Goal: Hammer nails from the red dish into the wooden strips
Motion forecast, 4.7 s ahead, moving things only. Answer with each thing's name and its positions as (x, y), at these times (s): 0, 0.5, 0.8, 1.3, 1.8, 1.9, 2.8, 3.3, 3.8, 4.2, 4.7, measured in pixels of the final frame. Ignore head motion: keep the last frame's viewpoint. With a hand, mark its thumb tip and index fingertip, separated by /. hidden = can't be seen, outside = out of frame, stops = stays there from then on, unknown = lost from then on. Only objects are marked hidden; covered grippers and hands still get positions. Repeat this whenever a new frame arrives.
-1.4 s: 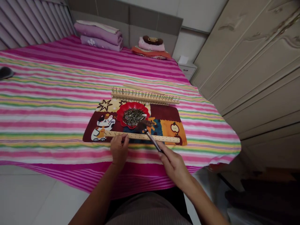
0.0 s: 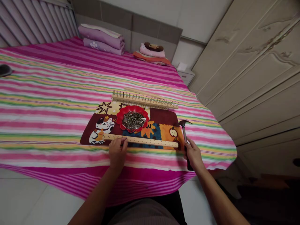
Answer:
claw hammer with black grip: (170, 146) (187, 145) stops
small steel nail: hidden hidden hidden (139, 113) (124, 112) (124, 112) (131, 114) (131, 119) (130, 116) (125, 145) (128, 140)
left hand: (126, 139)/(126, 139) (133, 127)/(133, 126) (140, 121)/(140, 121) (141, 116)/(140, 117) (125, 113)/(123, 112) (122, 113)/(123, 113) (133, 117)/(129, 117) (134, 119)/(132, 120) (133, 120)/(130, 118) (125, 142)/(121, 142) (128, 141)/(127, 141)

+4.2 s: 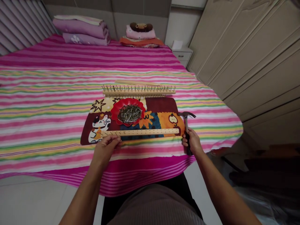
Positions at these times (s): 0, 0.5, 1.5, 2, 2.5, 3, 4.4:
claw hammer with black grip: (187, 131) (187, 130) (186, 125) (145, 141) (142, 141) (181, 125) (188, 129)
small steel nail: (122, 141) (126, 135) (128, 133) (128, 132) (128, 133) (128, 132) hidden
left hand: (122, 138)/(118, 138) (126, 135)/(125, 135) (128, 134)/(129, 134) (128, 134)/(130, 134) (128, 134)/(130, 135) (128, 134)/(130, 134) (129, 121)/(129, 122)
right hand: (185, 130)/(187, 128) (186, 130)/(187, 128) (185, 132)/(183, 124) (150, 149)/(143, 136) (149, 148)/(142, 135) (179, 129)/(180, 123) (187, 127)/(188, 127)

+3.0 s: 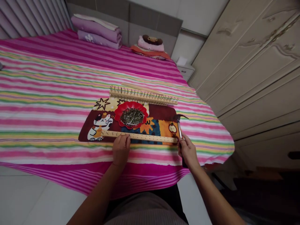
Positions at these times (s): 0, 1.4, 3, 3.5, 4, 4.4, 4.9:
claw hammer with black grip: (180, 136) (186, 140) (186, 141) (162, 143) (148, 144) (151, 143) (186, 138)
left hand: (129, 137)/(130, 137) (131, 124)/(131, 125) (133, 136)/(133, 136) (133, 136)/(133, 137) (133, 137)/(134, 137) (133, 137)/(133, 137) (130, 139)/(130, 137)
right hand: (179, 139)/(179, 133) (185, 138)/(186, 138) (186, 138)/(185, 138) (168, 154)/(163, 143) (155, 155)/(150, 141) (157, 155)/(152, 141) (184, 136)/(184, 134)

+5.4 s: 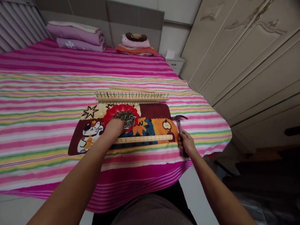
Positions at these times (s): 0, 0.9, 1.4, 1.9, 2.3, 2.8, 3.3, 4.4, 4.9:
claw hammer with black grip: (180, 133) (181, 133) (181, 133) (181, 133) (161, 139) (145, 145) (164, 133) (182, 132) (182, 133)
small steel nail: hidden (126, 144) (129, 140) (130, 139) (130, 140) (130, 139) (130, 140) hidden hidden
left hand: (122, 128)/(123, 129) (126, 143)/(123, 142) (129, 142)/(128, 141) (130, 141)/(130, 141) (130, 141)/(131, 141) (130, 141)/(131, 141) (130, 141)/(132, 142) (121, 126)/(119, 126) (112, 121)/(112, 119)
right hand: (179, 132)/(180, 132) (180, 133)/(179, 132) (180, 133)/(180, 132) (180, 133)/(179, 131) (167, 150)/(162, 139) (153, 157)/(147, 141) (167, 142)/(163, 133) (181, 131)/(181, 130) (181, 131)/(180, 131)

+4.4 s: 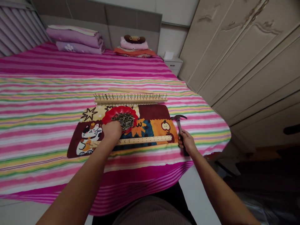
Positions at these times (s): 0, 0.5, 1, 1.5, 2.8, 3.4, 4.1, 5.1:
claw hammer with black grip: (180, 133) (180, 134) (181, 133) (181, 132) (182, 132) (182, 132) (182, 133) (173, 141)
small steel nail: hidden (113, 119) (110, 118) (113, 119) (133, 148) (132, 142) (133, 141) (134, 140)
left hand: (120, 127)/(118, 128) (111, 123)/(111, 121) (109, 122)/(109, 115) (111, 122)/(113, 120) (129, 144)/(125, 144) (133, 142)/(131, 141) (132, 140)/(132, 140) (134, 142)/(135, 141)
right hand: (179, 131)/(180, 130) (179, 132)/(179, 131) (179, 132)/(179, 131) (179, 132)/(180, 132) (181, 132)/(181, 132) (181, 132)/(181, 132) (181, 133)/(181, 131) (170, 150)/(167, 140)

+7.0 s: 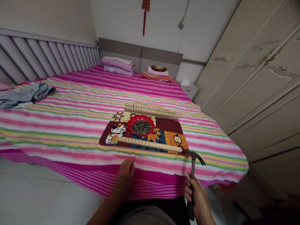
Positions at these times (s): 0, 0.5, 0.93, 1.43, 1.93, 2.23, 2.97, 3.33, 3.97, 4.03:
claw hammer with black grip: (192, 179) (196, 186) (198, 188) (198, 185) (201, 159) (189, 154) (185, 155) (185, 154) (194, 161) (194, 162)
wooden strip with holes and a few nails: (150, 144) (150, 144) (150, 144) (150, 144) (150, 144) (147, 143) (143, 145) stops
left hand: (133, 164)/(136, 161) (128, 174)/(131, 170) (128, 176)/(132, 173) (128, 176)/(130, 173) (115, 142)/(113, 134) (117, 142)/(115, 134) (111, 144)/(109, 138) (110, 144)/(109, 138) (135, 128)/(134, 128) (136, 128)/(135, 129)
right hand: (187, 175)/(189, 174) (190, 182)/(193, 187) (190, 184)/(194, 188) (192, 183)/(195, 187) (192, 157)/(196, 160) (183, 154)/(187, 155) (179, 154)/(181, 155) (178, 154)/(181, 155) (188, 158)/(192, 162) (188, 159)/(192, 162)

